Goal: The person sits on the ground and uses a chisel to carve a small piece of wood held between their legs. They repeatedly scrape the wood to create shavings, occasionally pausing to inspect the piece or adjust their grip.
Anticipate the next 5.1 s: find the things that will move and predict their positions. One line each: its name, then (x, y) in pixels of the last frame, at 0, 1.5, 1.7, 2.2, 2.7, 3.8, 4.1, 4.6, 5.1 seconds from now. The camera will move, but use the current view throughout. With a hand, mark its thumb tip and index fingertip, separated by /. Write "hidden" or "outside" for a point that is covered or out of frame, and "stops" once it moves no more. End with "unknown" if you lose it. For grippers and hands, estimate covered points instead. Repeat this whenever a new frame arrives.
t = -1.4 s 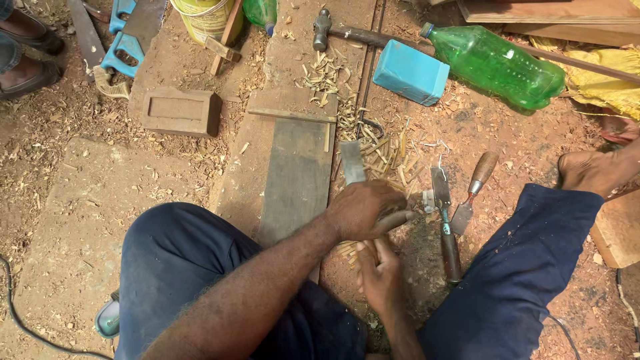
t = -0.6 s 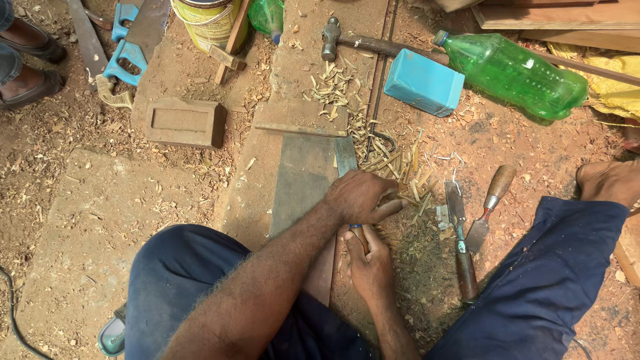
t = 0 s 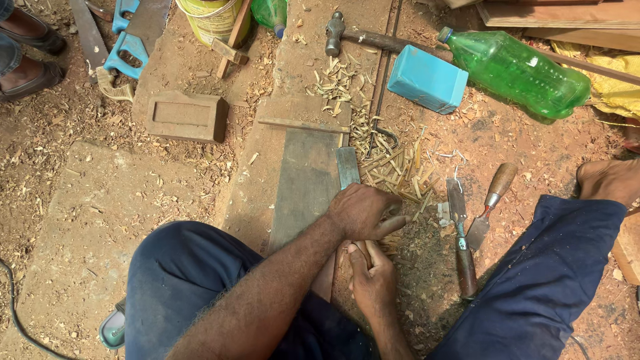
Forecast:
wide chisel with blue-painted blade and blue collar: (356, 212) (467, 236) (472, 231) (470, 226) (413, 224) (360, 216) (360, 208) (389, 220) (381, 214)
small wooden peg: hidden hidden hidden (443, 197) (345, 146) stops
left hand: (408, 223)/(393, 213) (374, 231)/(371, 211) (387, 206)/(392, 194) (415, 195)/(411, 191) (342, 153)/(329, 150) (413, 218)/(396, 204) (399, 178)/(393, 170) (341, 159)/(330, 164) (348, 158)/(332, 161)
right hand: (349, 249)/(355, 232) (461, 259)/(467, 236) (467, 252)/(471, 232) (465, 247)/(468, 231) (411, 252)/(417, 227) (356, 245)/(366, 220) (355, 235)/(367, 209) (382, 249)/(395, 221) (377, 243)/(391, 215)

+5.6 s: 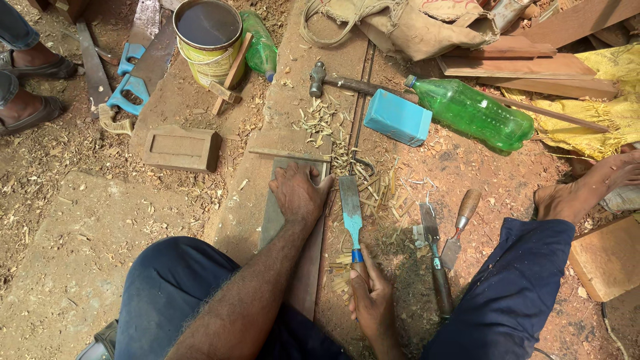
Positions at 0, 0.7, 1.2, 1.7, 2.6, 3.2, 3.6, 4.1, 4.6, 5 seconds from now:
wide chisel with blue-painted blade and blue collar: (356, 247) (341, 243) (349, 241) (343, 245) (452, 263) (466, 252) (463, 248) (418, 245) (430, 248) (438, 244)
small wooden peg: (324, 172) (325, 170) (325, 170) (325, 170) (361, 223) hidden hidden hidden hidden hidden
small wooden peg: hidden hidden hidden hidden hidden hidden (407, 184) (332, 200) (343, 224) hidden
left hand: (334, 178)/(315, 178) (384, 234)/(367, 229) (392, 232)/(371, 229) (382, 235)/(365, 232) (351, 226)/(341, 221) (392, 201)/(391, 193) (395, 193)/(387, 192) (331, 206)/(329, 199) (333, 233)/(329, 226) (388, 214)/(381, 201)
right hand: (353, 272)/(364, 246) (339, 269)/(350, 248) (348, 267)/(354, 246) (339, 268)/(350, 251) (441, 286)/(450, 270) (455, 267)/(458, 252) (453, 264)/(456, 250) (411, 268)/(424, 248) (418, 266)/(420, 255) (426, 264)/(428, 253)

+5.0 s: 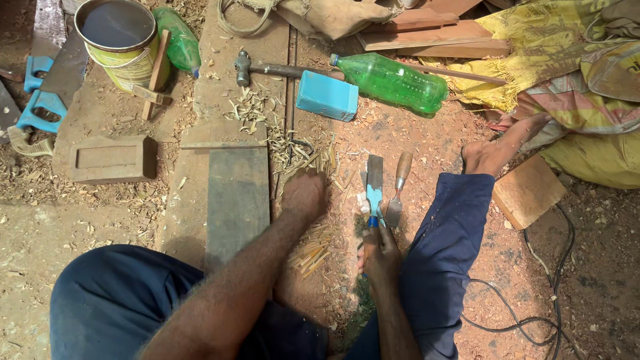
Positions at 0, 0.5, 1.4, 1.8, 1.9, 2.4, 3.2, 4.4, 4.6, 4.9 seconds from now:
wide chisel with blue-painted blade and blue collar: (374, 214) (378, 206) (368, 211) (368, 210) (368, 208) (369, 207) (383, 200) (359, 211) (336, 218) (298, 235)
small wooden peg: hidden hidden (288, 182) (289, 184) (286, 179) (297, 196) hidden hidden hidden hidden
left hand: (326, 195)/(319, 185) (329, 182)/(321, 175) (286, 196)/(288, 194) (286, 198)/(286, 194) (282, 196)/(285, 192) (286, 211)/(287, 211) (330, 171)/(333, 166) (264, 175)/(255, 173) (267, 164)/(250, 160) (336, 220)/(325, 217)
right hand: (366, 234)/(368, 225) (368, 225)/(372, 216) (360, 230)/(370, 218) (360, 229)/(369, 217) (359, 228)/(369, 216) (361, 227)/(369, 215) (374, 218)/(377, 210) (355, 233)/(363, 218) (336, 249)/(343, 221) (303, 261)/(307, 235)

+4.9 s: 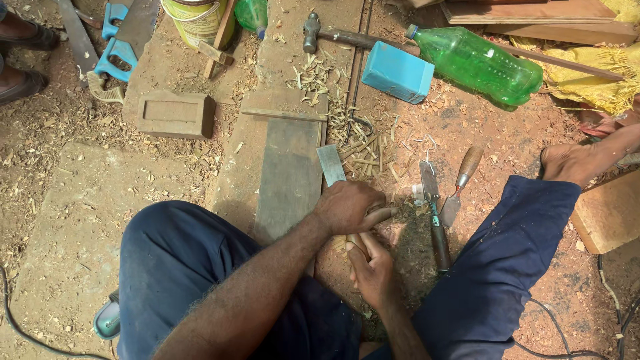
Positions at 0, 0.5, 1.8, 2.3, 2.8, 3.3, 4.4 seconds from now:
wide chisel with blue-painted blade and blue collar: (347, 218) (337, 213) (350, 203) (334, 215) (332, 191) (329, 210) (467, 225)
left hand: (391, 211)/(378, 204) (383, 205)/(370, 199) (307, 140)/(301, 142) (379, 199)/(367, 201) (379, 171)/(367, 170) (375, 193)/(361, 196) (359, 204)/(348, 203)
right hand: (348, 246)/(356, 219) (336, 241)/(345, 219) (348, 232)/(359, 204) (336, 239)/(343, 219) (327, 213)/(338, 192) (332, 233)/(339, 213) (458, 248)/(470, 231)

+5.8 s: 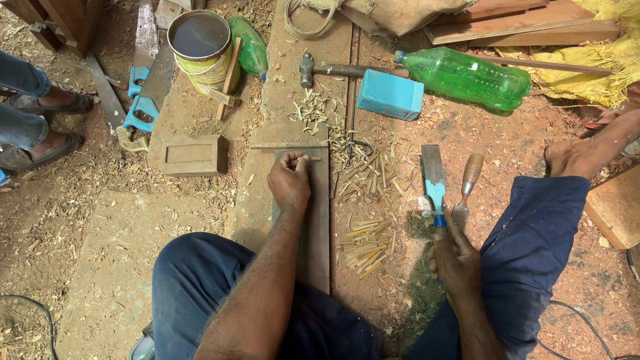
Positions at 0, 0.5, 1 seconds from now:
wide chisel with blue-painted blade and blue collar: (438, 213) (427, 215) (393, 219)
left hand: (304, 158)/(301, 155) (310, 172)/(302, 172) (317, 164)/(308, 164)
right hand: (437, 236)/(445, 214) (425, 238)/(434, 217) (396, 245)/(402, 220)

